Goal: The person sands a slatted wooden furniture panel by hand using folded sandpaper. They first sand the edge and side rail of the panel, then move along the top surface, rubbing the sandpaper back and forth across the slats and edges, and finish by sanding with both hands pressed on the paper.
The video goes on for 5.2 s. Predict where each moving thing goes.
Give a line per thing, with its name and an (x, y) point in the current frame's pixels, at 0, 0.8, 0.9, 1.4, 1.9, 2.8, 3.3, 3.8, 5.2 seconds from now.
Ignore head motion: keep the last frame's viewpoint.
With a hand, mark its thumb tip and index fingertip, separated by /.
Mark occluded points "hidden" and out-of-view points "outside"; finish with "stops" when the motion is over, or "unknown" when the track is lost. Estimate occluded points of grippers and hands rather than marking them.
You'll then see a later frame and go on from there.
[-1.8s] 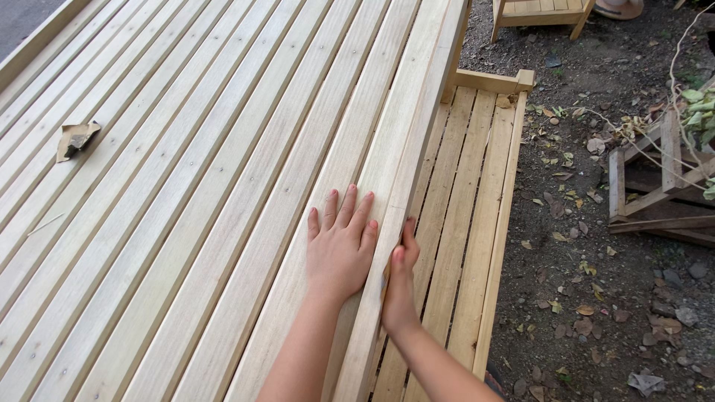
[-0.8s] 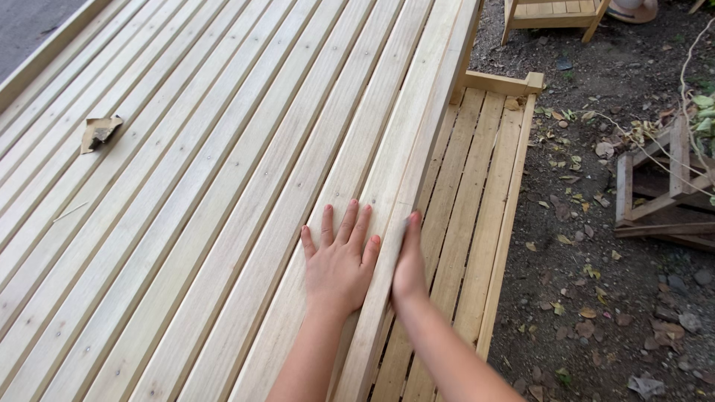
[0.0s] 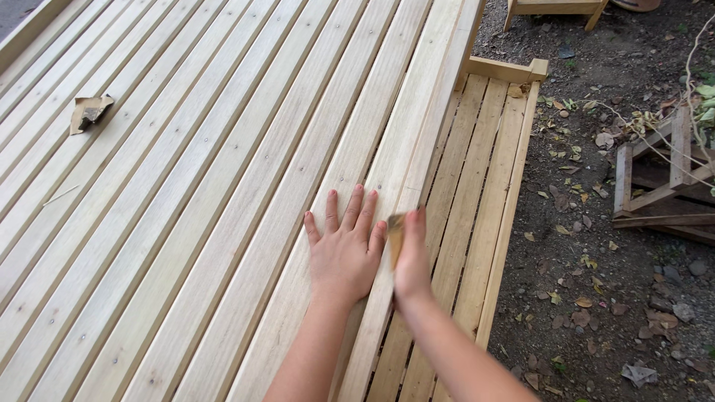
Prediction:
folded tan sandpaper: (397, 237) (418, 212) (416, 214) (405, 228) (389, 252) (404, 233) (412, 223) hidden (397, 263)
left hand: (382, 225)/(368, 192) (383, 221)/(370, 189) (382, 219)/(370, 188) (374, 224)/(362, 191) (344, 293)/(335, 256) (365, 275)/(350, 236) (365, 277)/(350, 237) (367, 272)/(352, 233) (370, 261)/(354, 221)
right hand: (419, 212)/(405, 202) (431, 183)/(400, 177) (428, 190)/(395, 183) (416, 211)/(384, 204) (406, 227)/(373, 217) (407, 244)/(391, 227) (420, 210)/(399, 204) (422, 210)/(392, 198) (409, 247)/(379, 235)

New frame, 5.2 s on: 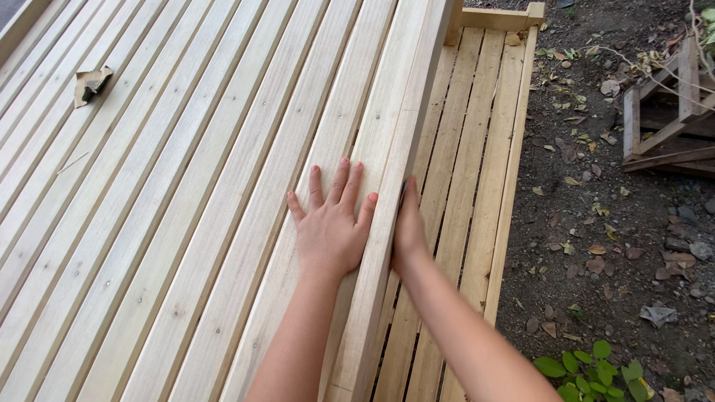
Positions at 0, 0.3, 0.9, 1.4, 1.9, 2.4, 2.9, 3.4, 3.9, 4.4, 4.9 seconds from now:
folded tan sandpaper: (402, 203) (397, 225) (404, 213) (392, 272) (402, 222) (420, 145) (412, 186) (389, 232) (375, 255) (391, 200) (406, 181)
left hand: (375, 196)/(356, 162) (375, 199)/(356, 165) (376, 197)/(356, 164) (376, 197)/(356, 164) (376, 198)/(356, 165) (375, 200)/(356, 168) (375, 201)/(356, 167) (375, 201)/(356, 166) (373, 203)/(354, 167) (364, 210)/(348, 173) (368, 204)/(351, 169)
right hand: (413, 183)/(383, 181) (411, 202)/(400, 183) (416, 187)/(384, 179) (407, 232)/(396, 207) (415, 194)/(404, 177) (431, 125)/(398, 124) (423, 161)/(397, 153) (402, 214)/(412, 184) (396, 226)/(405, 195) (402, 197)/(411, 179) (423, 163)/(401, 155)

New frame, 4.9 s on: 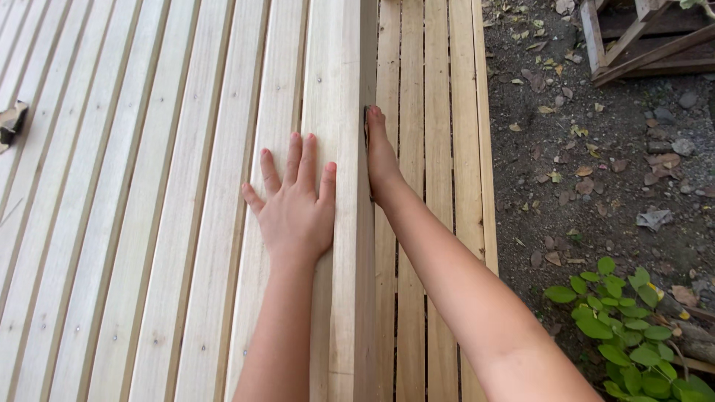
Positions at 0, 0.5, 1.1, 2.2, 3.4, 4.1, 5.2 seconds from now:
folded tan sandpaper: (368, 136) (369, 155) (345, 258) (325, 379) (336, 389) (364, 304) (376, 313)
left hand: (331, 168)/(306, 137) (333, 165)/(307, 135) (326, 321)/(311, 275) (317, 325)/(293, 280) (322, 313)/(298, 268) (327, 308)/(302, 263) (341, 287)/(315, 241)
right hand: (377, 110)/(357, 111) (377, 132)/(343, 133) (350, 237)/(368, 204) (338, 352)/(355, 288) (352, 370)/(362, 308) (372, 293)/(339, 276) (381, 280)/(346, 264)

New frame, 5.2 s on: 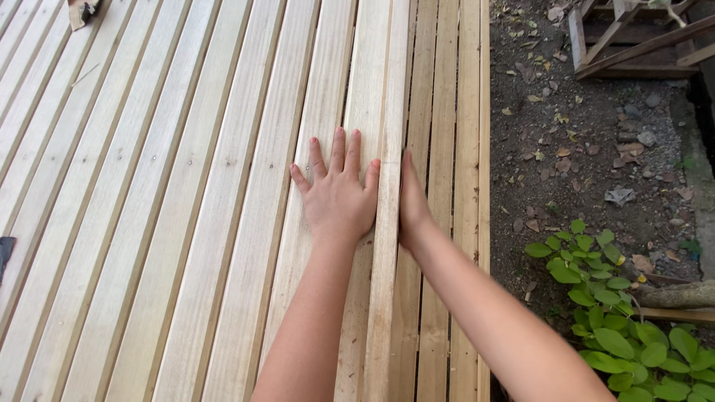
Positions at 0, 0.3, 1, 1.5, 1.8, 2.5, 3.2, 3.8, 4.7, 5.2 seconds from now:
folded tan sandpaper: (397, 196) (401, 196) (380, 136) (380, 148) (364, 221) (336, 164) (322, 167) (329, 142) (282, 257) (283, 201)
left hand: (375, 162)/(353, 130) (376, 166)/(354, 135) (345, 167)/(321, 142) (312, 212)/(280, 194) (297, 231)/(260, 216) (266, 328)/(222, 338) (248, 338)/(203, 354) (250, 332)/(205, 347) (231, 338)/(185, 368) (237, 316)/(191, 331)
right hand: (407, 159)/(373, 162) (408, 172)/(371, 170) (366, 146)/(395, 98) (346, 190)/(354, 137) (332, 246)/(325, 197) (310, 204)/(294, 194) (297, 212)/(266, 185) (305, 177)/(273, 155) (289, 296)/(243, 280) (289, 251)/(244, 239)

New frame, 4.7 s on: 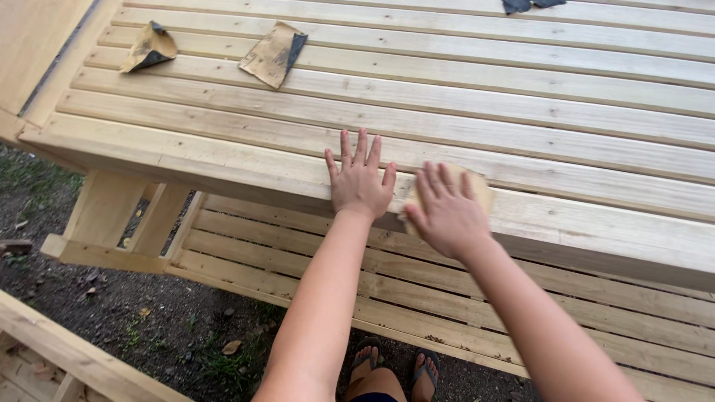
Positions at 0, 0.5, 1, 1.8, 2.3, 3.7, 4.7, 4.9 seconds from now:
folded tan sandpaper: (449, 201) (500, 203) (570, 224) (509, 214) (564, 231) (517, 222) (467, 211) (551, 226)
left hand: (391, 165)/(375, 135) (406, 168)/(398, 137) (405, 167)/(394, 134) (389, 173)/(379, 143) stops
right hand: (418, 206)/(432, 170) (454, 207)/(465, 170) (522, 206)/(519, 180) (467, 204)/(480, 173) (505, 240)/(521, 192) (475, 233)/(474, 194) (442, 235)/(438, 201) (505, 249)/(498, 211)

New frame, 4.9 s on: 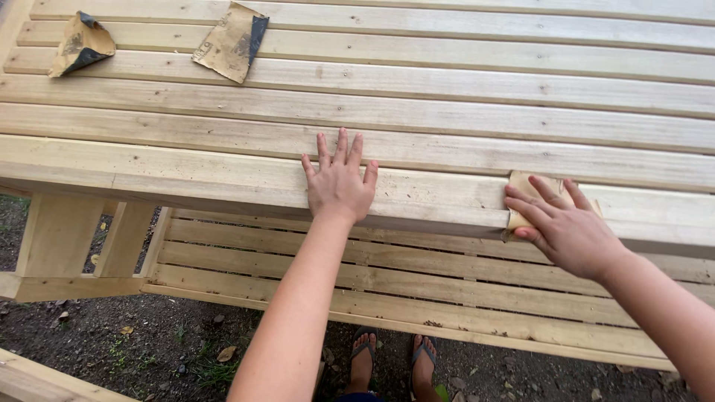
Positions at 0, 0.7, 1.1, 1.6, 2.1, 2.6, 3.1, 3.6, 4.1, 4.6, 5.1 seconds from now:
folded tan sandpaper: (545, 205) (555, 207) (415, 188) (472, 196) (414, 185) (413, 190) (505, 208) (519, 192) (519, 179) (497, 210) (513, 205)
left hand: (374, 161)/(357, 131) (322, 153)/(302, 123) (324, 154)/(307, 124) (326, 153)/(310, 120) (326, 153)/(310, 117) (329, 151)/(311, 119) (335, 156)/(316, 122) (431, 155)/(409, 118) (414, 156)/(390, 123) (418, 159)/(394, 127) (421, 160)/(396, 129)
right hand: (500, 234)/(489, 193) (502, 224)/(499, 183) (390, 217)/(388, 184) (423, 213)/(424, 167) (373, 204)/(371, 159) (389, 197)/(406, 154) (465, 193)/(491, 158) (486, 190)/(508, 156) (485, 197)/(506, 159) (488, 241)/(502, 186) (489, 231)/(505, 183)

